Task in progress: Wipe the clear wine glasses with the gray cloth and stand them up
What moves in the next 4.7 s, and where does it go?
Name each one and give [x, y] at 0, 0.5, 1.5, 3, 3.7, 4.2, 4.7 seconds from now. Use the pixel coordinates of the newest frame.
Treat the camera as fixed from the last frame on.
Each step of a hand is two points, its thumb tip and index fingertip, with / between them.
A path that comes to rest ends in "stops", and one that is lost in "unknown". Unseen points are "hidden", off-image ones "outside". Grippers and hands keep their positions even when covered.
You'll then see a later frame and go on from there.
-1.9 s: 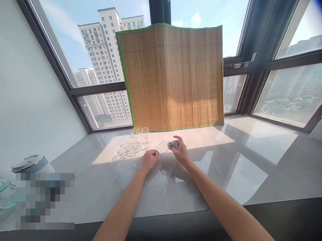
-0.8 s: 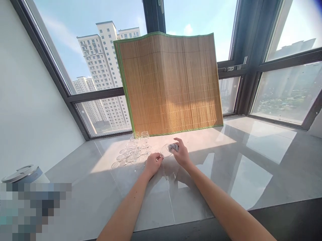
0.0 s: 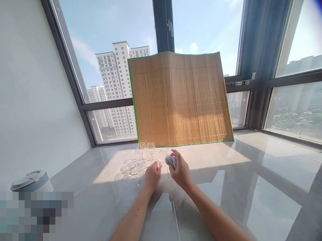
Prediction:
gray cloth: [171, 161] [171, 161] [176, 157] [179, 161] [173, 160] [181, 158] [177, 156]
clear wine glass: [162, 159] [164, 161] [169, 166] [169, 163] [167, 164] [171, 162] [166, 160]
left hand: [159, 166]/[160, 171] [161, 169]/[161, 173] [163, 171]/[167, 173] [164, 169]/[164, 174] [162, 170]/[164, 173] [167, 169]/[169, 170] [165, 167]/[163, 173]
right hand: [173, 164]/[171, 151] [174, 165]/[172, 152] [178, 161]/[175, 150] [179, 158]/[181, 155] [175, 161]/[173, 152] [179, 158]/[182, 153] [177, 157]/[180, 148]

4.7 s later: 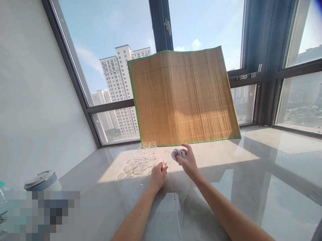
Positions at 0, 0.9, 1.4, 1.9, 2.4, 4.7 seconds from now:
gray cloth: [178, 155] [176, 165] [175, 157] [178, 159] [180, 158] [195, 154]
clear wine glass: [168, 159] [167, 159] [171, 164] [170, 164] [169, 160] [192, 149]
left hand: [166, 166]/[165, 172] [166, 166]/[168, 165] [167, 171]/[169, 174] [161, 167]/[166, 168] [166, 166]/[167, 168] [141, 165]/[139, 162]
right hand: [177, 156]/[180, 146] [175, 162]/[177, 156] [174, 158]/[176, 148] [178, 159]/[179, 151] [180, 153]/[181, 148] [195, 157]/[199, 148]

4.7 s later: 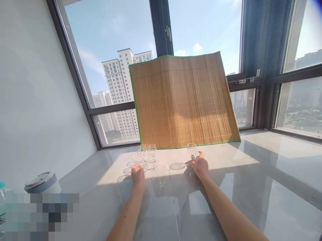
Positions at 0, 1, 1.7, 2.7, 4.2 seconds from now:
gray cloth: [195, 157] [203, 154] [167, 168] [174, 162] [175, 160]
clear wine glass: [138, 163] [161, 165] [165, 170] [169, 168] [168, 167]
left hand: [141, 167]/[139, 165] [158, 171]/[160, 167] [163, 174]/[165, 176] [164, 175]/[166, 172] [162, 172]/[162, 177]
right hand: [195, 161]/[199, 151] [202, 155]/[206, 148] [171, 172]/[163, 162] [173, 164]/[173, 154] [174, 161]/[175, 150]

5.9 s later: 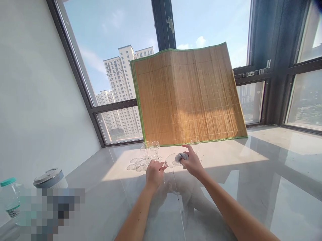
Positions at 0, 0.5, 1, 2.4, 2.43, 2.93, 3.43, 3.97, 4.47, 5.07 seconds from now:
gray cloth: [181, 158] [181, 160] [175, 163] [195, 160] [196, 160] [196, 158] stops
clear wine glass: [171, 161] [172, 164] [163, 158] [192, 155] [193, 155] [194, 153] stops
left hand: [164, 166]/[165, 170] [170, 170]/[171, 173] [168, 162]/[170, 163] [172, 172]/[174, 168] [172, 172]/[174, 168] [172, 172]/[174, 170] [161, 166]/[163, 167] [160, 168]/[161, 165] [162, 171]/[162, 166] [163, 171]/[162, 166]
right hand: [181, 160]/[182, 147] [180, 158]/[181, 146] [173, 165]/[175, 153] [192, 160]/[204, 152] [193, 160]/[205, 152] [195, 162]/[199, 154] [195, 161]/[195, 156] [196, 161]/[195, 154] unknown

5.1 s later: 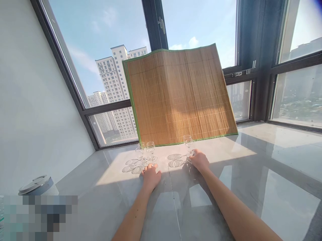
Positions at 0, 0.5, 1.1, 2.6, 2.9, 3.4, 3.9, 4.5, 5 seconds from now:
gray cloth: [191, 155] [195, 155] [171, 173] [170, 163] [170, 163] [174, 161] [177, 157] [173, 162] [175, 160]
clear wine glass: [149, 157] [150, 157] [151, 157] [161, 159] [166, 165] [165, 158] [167, 162] stops
left hand: [159, 171]/[158, 167] [154, 168]/[153, 171] [156, 167]/[155, 163] [155, 167]/[159, 164] [157, 170]/[162, 171] [162, 165]/[163, 168] [158, 168]/[162, 169] stops
right hand: [192, 157]/[193, 152] [196, 155]/[199, 147] [171, 176]/[164, 165] [171, 166]/[168, 153] [172, 165]/[167, 155] [175, 161]/[175, 151] [178, 159]/[178, 150] [175, 156]/[175, 151] [176, 161]/[177, 149]

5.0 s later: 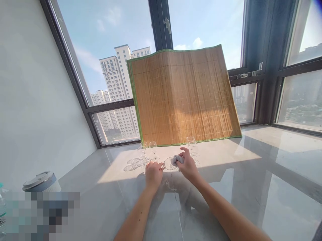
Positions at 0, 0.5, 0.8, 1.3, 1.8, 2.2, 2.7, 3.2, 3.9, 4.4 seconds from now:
gray cloth: [178, 161] [175, 161] [179, 158] [168, 178] [175, 188] [175, 188] [175, 188] [175, 188] [168, 180] [170, 180]
clear wine glass: [169, 164] [169, 165] [172, 167] [151, 156] [172, 164] [198, 156] stops
left hand: [161, 169]/[163, 169] [165, 168]/[167, 168] [172, 173]/[169, 182] [155, 158]/[159, 162] unknown
right hand: [179, 162]/[180, 150] [180, 163]/[177, 153] [182, 158]/[181, 150] [170, 177]/[167, 163] [167, 167]/[173, 149] [190, 150]/[204, 141] [193, 152]/[205, 144] [191, 150]/[204, 141] [170, 185]/[162, 162] [175, 190]/[166, 167]

